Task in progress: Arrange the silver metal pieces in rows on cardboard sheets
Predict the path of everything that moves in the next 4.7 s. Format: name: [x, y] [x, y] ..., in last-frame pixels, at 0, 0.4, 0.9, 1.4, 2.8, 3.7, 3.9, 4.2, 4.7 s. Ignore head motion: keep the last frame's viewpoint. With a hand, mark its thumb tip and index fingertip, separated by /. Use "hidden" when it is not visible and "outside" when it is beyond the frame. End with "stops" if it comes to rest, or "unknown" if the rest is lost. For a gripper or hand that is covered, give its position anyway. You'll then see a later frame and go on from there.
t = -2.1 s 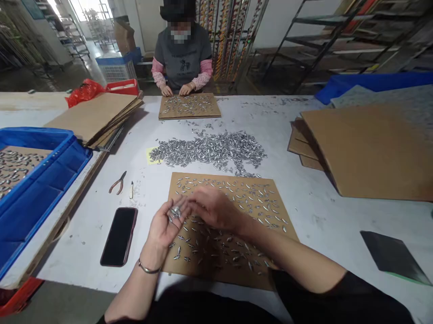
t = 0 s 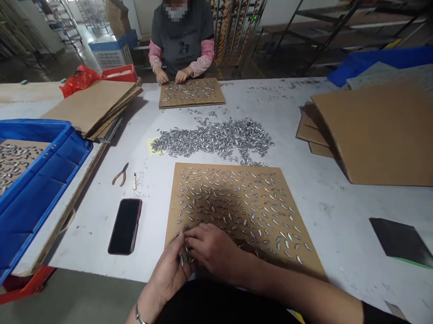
handful of silver metal pieces: [184, 257] [180, 260] [174, 257] [197, 278] [205, 281] [180, 268] [187, 281] [191, 292] [182, 288]
left hand: [184, 231]/[192, 234] [183, 244]/[186, 242] [174, 240]/[180, 238] [197, 250]/[207, 252] [208, 264]/[212, 263] [183, 252]/[185, 250] [185, 254]/[196, 253] [189, 257]/[201, 254] [185, 258]/[194, 255]
right hand: [189, 247]/[187, 247] [193, 225]/[196, 231] [186, 226]/[189, 229] [198, 271]/[198, 270] [215, 256]/[212, 261] [211, 226]/[210, 231] [200, 254]/[199, 254] [193, 283]/[194, 283] [187, 293]/[186, 285]

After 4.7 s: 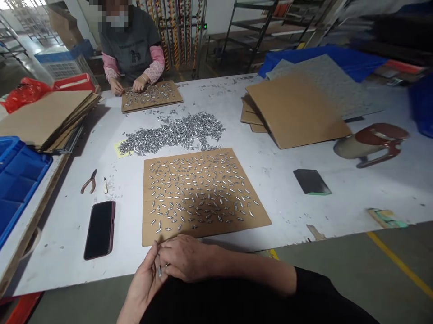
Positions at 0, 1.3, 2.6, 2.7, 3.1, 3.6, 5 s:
handful of silver metal pieces: [160, 269] [146, 234] [153, 234] [152, 234] [164, 245] hidden hidden
left hand: [161, 242]/[169, 238] [148, 236]/[147, 231] [153, 235]/[152, 234] [152, 235]/[152, 235] [163, 243]/[161, 247] [130, 234]/[129, 242] [162, 236]/[165, 233]
right hand: [166, 272]/[165, 266] [188, 210]/[190, 214] [185, 207]/[188, 210] [187, 207]/[190, 211] [171, 243]/[172, 245] [166, 217]/[167, 222] [197, 222]/[199, 229]

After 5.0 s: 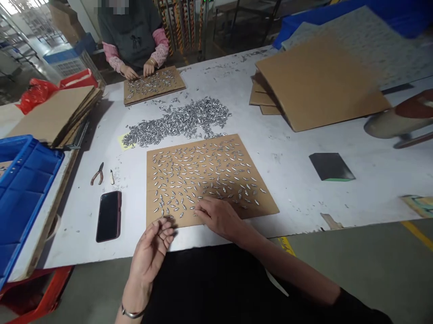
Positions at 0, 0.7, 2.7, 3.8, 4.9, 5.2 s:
handful of silver metal pieces: hidden hidden hidden [182, 122] [169, 202] [167, 205]
left hand: [161, 223]/[165, 220] [157, 223]/[160, 221] [173, 177]/[172, 182] [185, 115]/[190, 111] [172, 192]/[173, 191] [169, 196]/[171, 194]
right hand: [196, 210]/[199, 216] [189, 214]/[193, 220] [189, 126]/[190, 121] [186, 122]/[181, 125] [205, 152]/[203, 152] [196, 152]/[198, 156]

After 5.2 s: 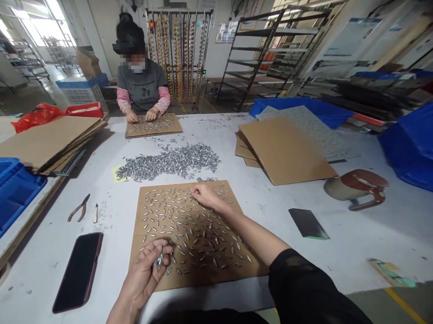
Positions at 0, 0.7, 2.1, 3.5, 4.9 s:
handful of silver metal pieces: [160, 258] [163, 252] [170, 259] [172, 259] [174, 258]
left hand: [164, 246]/[165, 243] [166, 242]/[169, 238] [173, 242]/[177, 243] [178, 247]/[174, 245] [179, 250]/[177, 242]
right hand: [193, 194]/[194, 199] [195, 197]/[196, 203] [182, 230]/[184, 234] [217, 196]/[218, 199] [221, 187]/[222, 191]

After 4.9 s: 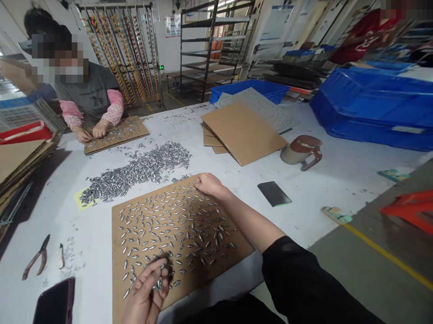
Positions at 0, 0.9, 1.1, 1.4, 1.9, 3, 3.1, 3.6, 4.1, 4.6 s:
handful of silver metal pieces: [160, 281] [171, 277] [170, 283] [170, 279] [170, 278] [185, 293] [187, 298] [176, 301] [172, 301] [165, 303]
left hand: [163, 270]/[161, 261] [184, 272]/[182, 274] [177, 268]/[177, 263] [170, 268]/[170, 261] [171, 265]/[171, 263] [185, 292]/[189, 265] [187, 301]/[190, 274] [184, 314]/[185, 286] [176, 281]/[178, 281] [170, 283]/[168, 283]
right hand: [195, 185]/[198, 189] [186, 275]/[184, 275] [194, 242]/[190, 240] [209, 187]/[205, 187] [202, 185]/[201, 188] [187, 290]/[190, 294] [189, 291]/[189, 292] [183, 294]/[180, 296] [183, 256]/[182, 258] [177, 217]/[179, 221]

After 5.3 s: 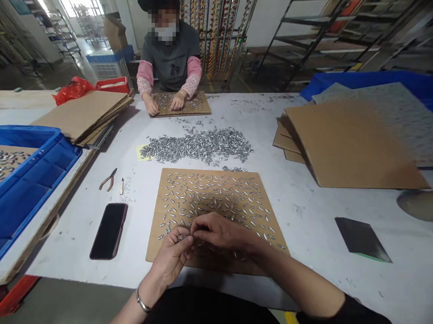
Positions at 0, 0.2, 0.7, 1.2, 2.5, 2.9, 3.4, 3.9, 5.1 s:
handful of silver metal pieces: [183, 239] [176, 239] [177, 249] [186, 255] [172, 248] [174, 246] [174, 246] [174, 245] [172, 244]
left hand: [192, 236]/[187, 236] [182, 232]/[180, 228] [181, 233]/[184, 232] [187, 238]/[190, 241] [178, 231]/[178, 236] [182, 232]/[178, 233] [180, 230]/[178, 231] [181, 230]/[178, 232] [177, 227]/[175, 226]
right hand: [195, 231]/[194, 237] [192, 205]/[191, 209] [190, 203]/[188, 206] [191, 246]/[193, 253] [184, 190]/[185, 193] [183, 224]/[183, 229] [188, 192]/[189, 196] [185, 190]/[187, 195] [178, 186]/[180, 189]

